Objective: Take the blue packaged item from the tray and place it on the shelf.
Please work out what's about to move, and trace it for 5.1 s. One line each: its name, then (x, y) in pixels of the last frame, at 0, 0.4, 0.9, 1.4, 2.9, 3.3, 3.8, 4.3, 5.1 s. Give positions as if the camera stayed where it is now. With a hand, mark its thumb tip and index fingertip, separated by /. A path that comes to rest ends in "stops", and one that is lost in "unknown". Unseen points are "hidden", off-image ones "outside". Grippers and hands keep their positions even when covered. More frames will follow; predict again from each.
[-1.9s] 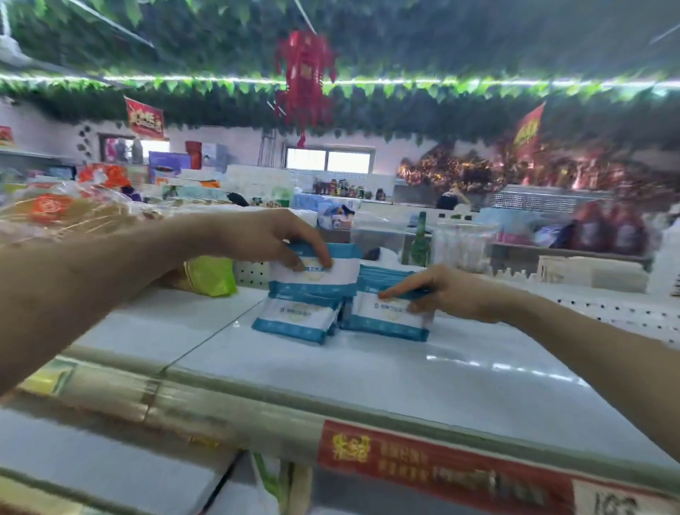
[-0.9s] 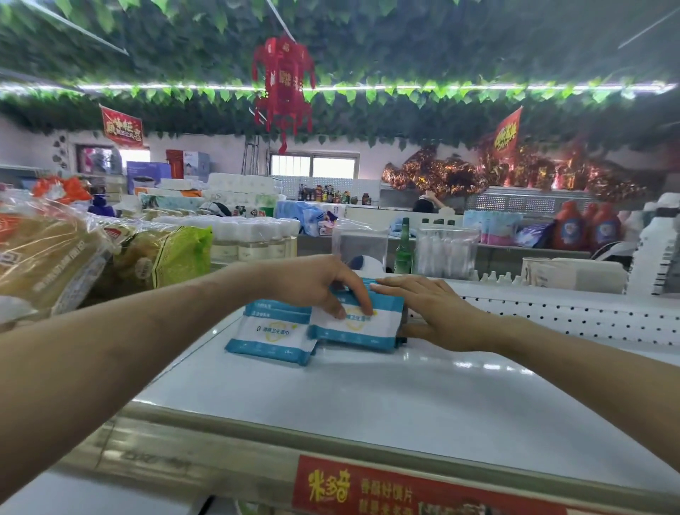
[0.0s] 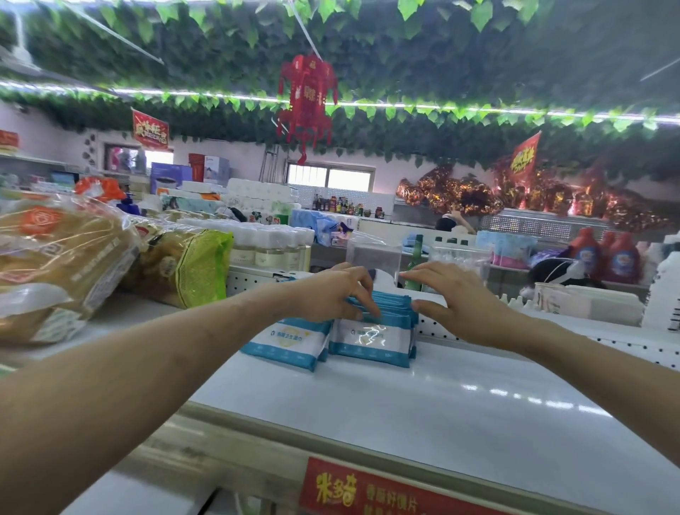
blue and white wipes packet: hidden hidden hidden hidden hidden outside (242, 318) (287, 307) (372, 350)
blue and white wipes packet: hidden hidden hidden hidden outside outside (362, 321) (372, 342) hidden
left hand: (358, 312)/(375, 312) (131, 287)/(145, 278) unknown
right hand: (407, 301)/(396, 275) (189, 301)/(178, 279) outside outside outside (10, 368)/outside (376, 323)/(352, 314) (378, 339)/(356, 329) (441, 306)/(423, 280)

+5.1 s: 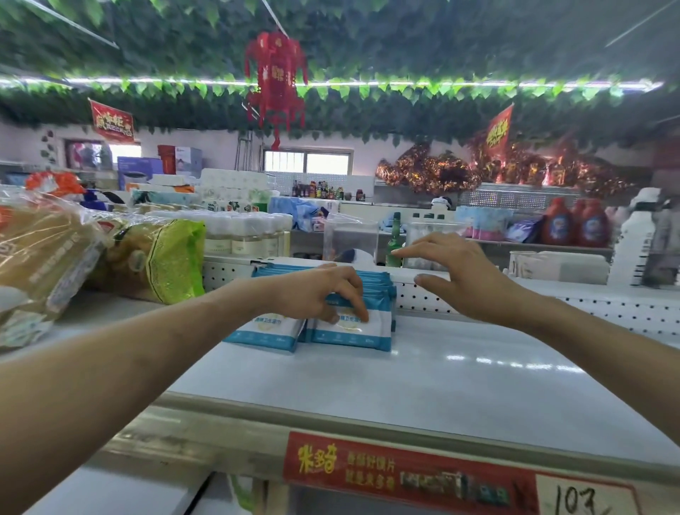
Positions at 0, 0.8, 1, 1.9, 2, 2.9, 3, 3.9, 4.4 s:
blue and white wipes packet: hidden hidden hidden hidden hidden hidden hidden (305, 270) (353, 248)
blue and white wipes packet: hidden hidden hidden hidden hidden hidden hidden (407, 268) (428, 293)
left hand: (340, 318)/(367, 317) outside outside unknown
right hand: (415, 278)/(396, 253) outside outside outside outside outside outside (416, 265)/(401, 261) (424, 294)/(411, 295)

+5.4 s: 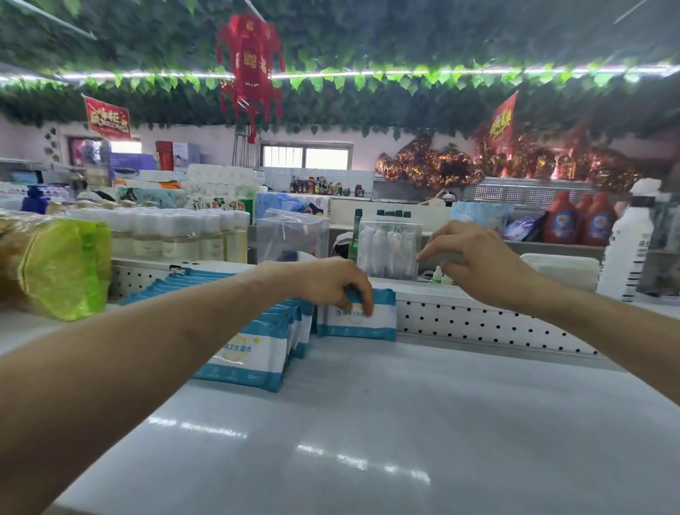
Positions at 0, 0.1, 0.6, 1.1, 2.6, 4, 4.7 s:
blue and white wipes packet: hidden hidden hidden hidden hidden (10, 298) (215, 258)
blue and white wipes packet: hidden hidden hidden hidden hidden (180, 292) (346, 316)
left hand: (350, 308)/(368, 311) (347, 304)/(366, 310) (298, 270)/(315, 273) outside unknown
right hand: (451, 266)/(420, 264) (449, 265)/(419, 264) (368, 265)/(344, 264) outside unknown

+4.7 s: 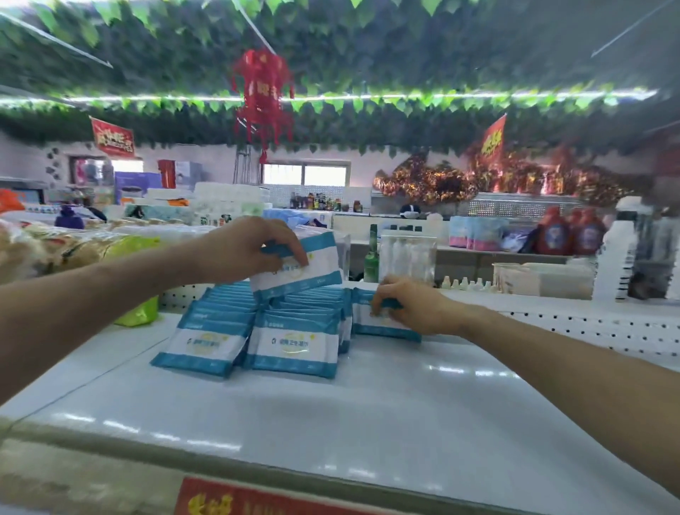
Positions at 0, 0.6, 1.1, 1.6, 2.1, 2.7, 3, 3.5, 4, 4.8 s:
blue and white wipes packet: (296, 265) (405, 311) (393, 319) (367, 336) hidden hidden hidden hidden hidden hidden
blue and white wipes packet: hidden hidden hidden hidden outside outside hidden hidden outside (25, 324)
left hand: (281, 260)/(306, 264) (387, 303)/(408, 307) (379, 308)/(399, 315) (153, 292)/(176, 287) unknown
right hand: (391, 312)/(377, 315) (464, 283)/(445, 276) (459, 292)/(440, 288) (235, 284)/(216, 280) outside unknown

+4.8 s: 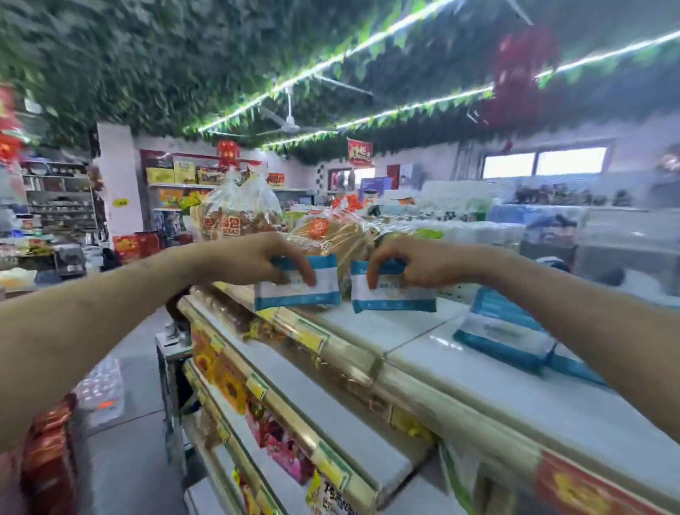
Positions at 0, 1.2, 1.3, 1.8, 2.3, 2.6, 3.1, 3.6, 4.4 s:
blue and white wipes packet: (297, 282) (639, 283) (636, 287) outside outside outside outside hidden hidden
blue and white wipes packet: (394, 288) outside outside hidden hidden hidden hidden hidden hidden
left hand: (298, 278)/(324, 280) (642, 277)/outside (642, 281)/outside outside outside outside (281, 386)/(297, 371) outside outside
right hand: (415, 278)/(382, 285) outside outside outside outside outside (381, 407)/(342, 380) outside outside

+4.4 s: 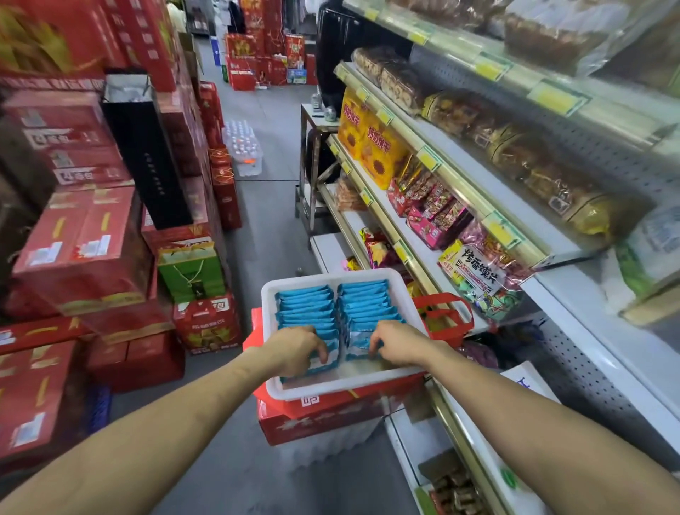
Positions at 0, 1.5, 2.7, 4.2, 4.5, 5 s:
blue and white wipes packet: (311, 358) outside outside outside hidden hidden
blue and white wipes packet: (372, 344) outside outside hidden hidden hidden
left hand: (306, 360)/(323, 361) outside outside outside outside (356, 278)/(352, 268)
right hand: (388, 350)/(373, 357) outside outside outside outside (400, 298)/(403, 298)

